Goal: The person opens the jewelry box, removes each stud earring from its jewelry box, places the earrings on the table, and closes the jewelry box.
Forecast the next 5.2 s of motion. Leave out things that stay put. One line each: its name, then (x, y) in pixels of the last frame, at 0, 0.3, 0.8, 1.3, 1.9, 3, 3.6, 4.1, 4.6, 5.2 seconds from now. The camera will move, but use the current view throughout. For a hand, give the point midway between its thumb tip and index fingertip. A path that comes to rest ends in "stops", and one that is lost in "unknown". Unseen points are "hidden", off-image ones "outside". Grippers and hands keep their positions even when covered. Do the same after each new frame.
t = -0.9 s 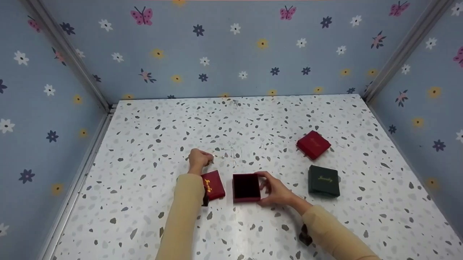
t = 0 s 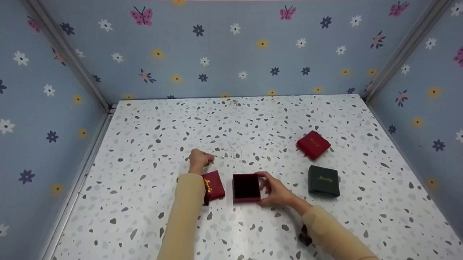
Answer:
red jewelry box lid with gold lettering: (212, 186) (212, 186) (212, 186) (212, 186) (212, 188) (221, 187) (240, 186) (249, 187) stops
left hand: (207, 154) (207, 154) (206, 153) (210, 160) (214, 178) (216, 182) (235, 182) (244, 181) (248, 180) (248, 182)

